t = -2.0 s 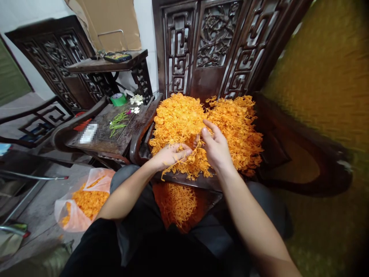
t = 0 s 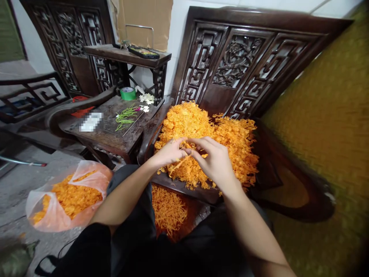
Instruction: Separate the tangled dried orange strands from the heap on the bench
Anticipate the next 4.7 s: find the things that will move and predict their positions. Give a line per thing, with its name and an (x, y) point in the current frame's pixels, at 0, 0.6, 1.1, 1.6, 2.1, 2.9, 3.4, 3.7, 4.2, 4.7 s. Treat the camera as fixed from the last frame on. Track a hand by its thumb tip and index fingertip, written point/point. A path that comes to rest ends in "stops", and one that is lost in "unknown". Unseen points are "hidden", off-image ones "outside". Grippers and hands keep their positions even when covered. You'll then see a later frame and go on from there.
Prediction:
thin orange strand: (186, 152) (194, 150) (199, 144) (191, 137) (189, 140) (200, 148) (199, 149) (200, 152) (204, 155) (204, 155)
left hand: (192, 152)/(192, 146) (195, 154)/(202, 145) (203, 144)/(190, 143) (184, 131)/(175, 132) (188, 141)/(186, 141) (198, 151)/(196, 148) (199, 150)/(197, 148) (199, 153)/(196, 153) (198, 154)/(197, 156) (195, 143)/(188, 144)
right hand: (189, 150)/(187, 143) (197, 146)/(194, 146) (198, 143)/(201, 140) (217, 139)/(222, 136) (220, 110)/(217, 95) (201, 154)/(198, 143) (201, 153)/(201, 153) (200, 156)/(199, 154) (206, 148)/(212, 146) (220, 136)/(224, 135)

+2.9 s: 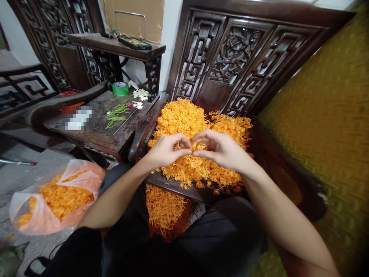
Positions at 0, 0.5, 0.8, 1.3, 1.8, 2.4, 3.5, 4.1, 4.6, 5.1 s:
thin orange strand: (192, 148) (192, 149) (192, 152) (197, 155) (197, 155) (183, 146) (189, 148) (185, 142) (177, 136) (185, 141)
left hand: (191, 151)/(188, 148) (191, 150)/(190, 147) (191, 153)/(189, 152) (191, 154)/(189, 156) (187, 143)/(180, 144) (181, 136)/(173, 136) (188, 135)/(177, 136) (180, 131)/(172, 131) (176, 133)/(169, 131) (179, 130)/(171, 131)
right hand: (193, 155)/(190, 143) (193, 153)/(194, 153) (192, 156)/(192, 153) (199, 148)/(205, 145) (213, 135)/(218, 133) (199, 110)/(195, 108) (198, 150)/(196, 138) (190, 145)/(195, 141) (228, 123)/(231, 127) (197, 130)/(201, 116)

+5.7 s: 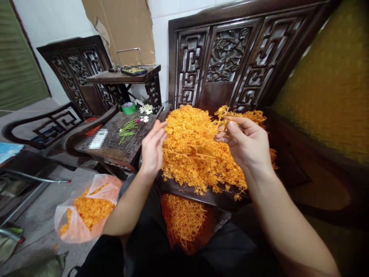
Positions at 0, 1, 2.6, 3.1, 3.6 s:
thin orange strand: (213, 135) (194, 159) (218, 174) (194, 198) (173, 196)
left hand: (168, 131)/(168, 125) (177, 148)/(184, 145) (221, 172)/(219, 169) (195, 188)/(193, 185) (173, 183)/(171, 176)
right hand: (225, 123)/(225, 120) (222, 137)/(223, 136) (233, 131)/(226, 144) (195, 102)/(193, 100) (171, 194)/(164, 172)

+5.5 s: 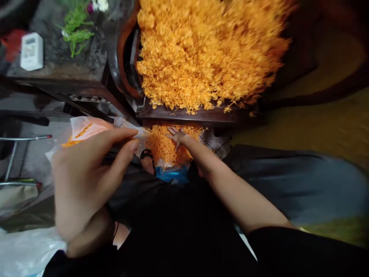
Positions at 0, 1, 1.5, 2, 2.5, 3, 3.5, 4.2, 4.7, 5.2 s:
tangled orange strand bunch: hidden (247, 77) (268, 59) (252, 63) outside hidden hidden hidden (209, 75) (196, 73)
right hand: (175, 150)/(167, 136) (245, 91)/(240, 85) (262, 65)/(255, 70) (273, 59)/(264, 61) (228, 97)/(244, 52) (239, 23)/outside unknown

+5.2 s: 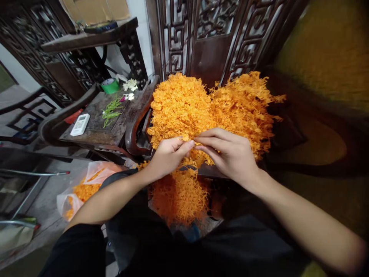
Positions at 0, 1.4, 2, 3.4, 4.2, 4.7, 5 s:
tangled orange strand bunch: (190, 154) (186, 155) (179, 167) (175, 163) (187, 154) (185, 160) (183, 165)
left hand: (196, 141)/(189, 158) (179, 124)/(185, 131) (197, 144)/(195, 143) (182, 139)/(184, 135) (196, 139)/(188, 123) (198, 150)/(196, 144) (198, 152)/(191, 151)
right hand: (198, 147)/(192, 142) (209, 130)/(201, 122) (201, 131)/(202, 134) (203, 132)/(196, 131) (189, 157)/(193, 139) (196, 150)/(197, 153) (199, 142)/(203, 152)

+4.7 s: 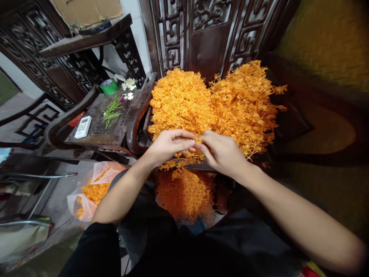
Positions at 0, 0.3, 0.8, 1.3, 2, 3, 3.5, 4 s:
tangled orange strand bunch: (186, 155) (184, 161) (182, 158) (180, 155) (182, 155) (186, 156) (176, 161) (179, 166)
left hand: (198, 145)/(196, 139) (198, 147)/(192, 146) (204, 144)/(194, 144) (182, 142)/(174, 144) (188, 138)/(182, 139) (196, 147)/(190, 129) (179, 143)/(182, 147) (185, 153)/(186, 153)
right hand: (196, 145)/(198, 148) (199, 137)/(203, 147) (202, 133)/(209, 145) (213, 133)/(206, 134) (201, 136)/(201, 141) (194, 146)/(192, 144) (245, 111)/(245, 119) (211, 131)/(197, 127)

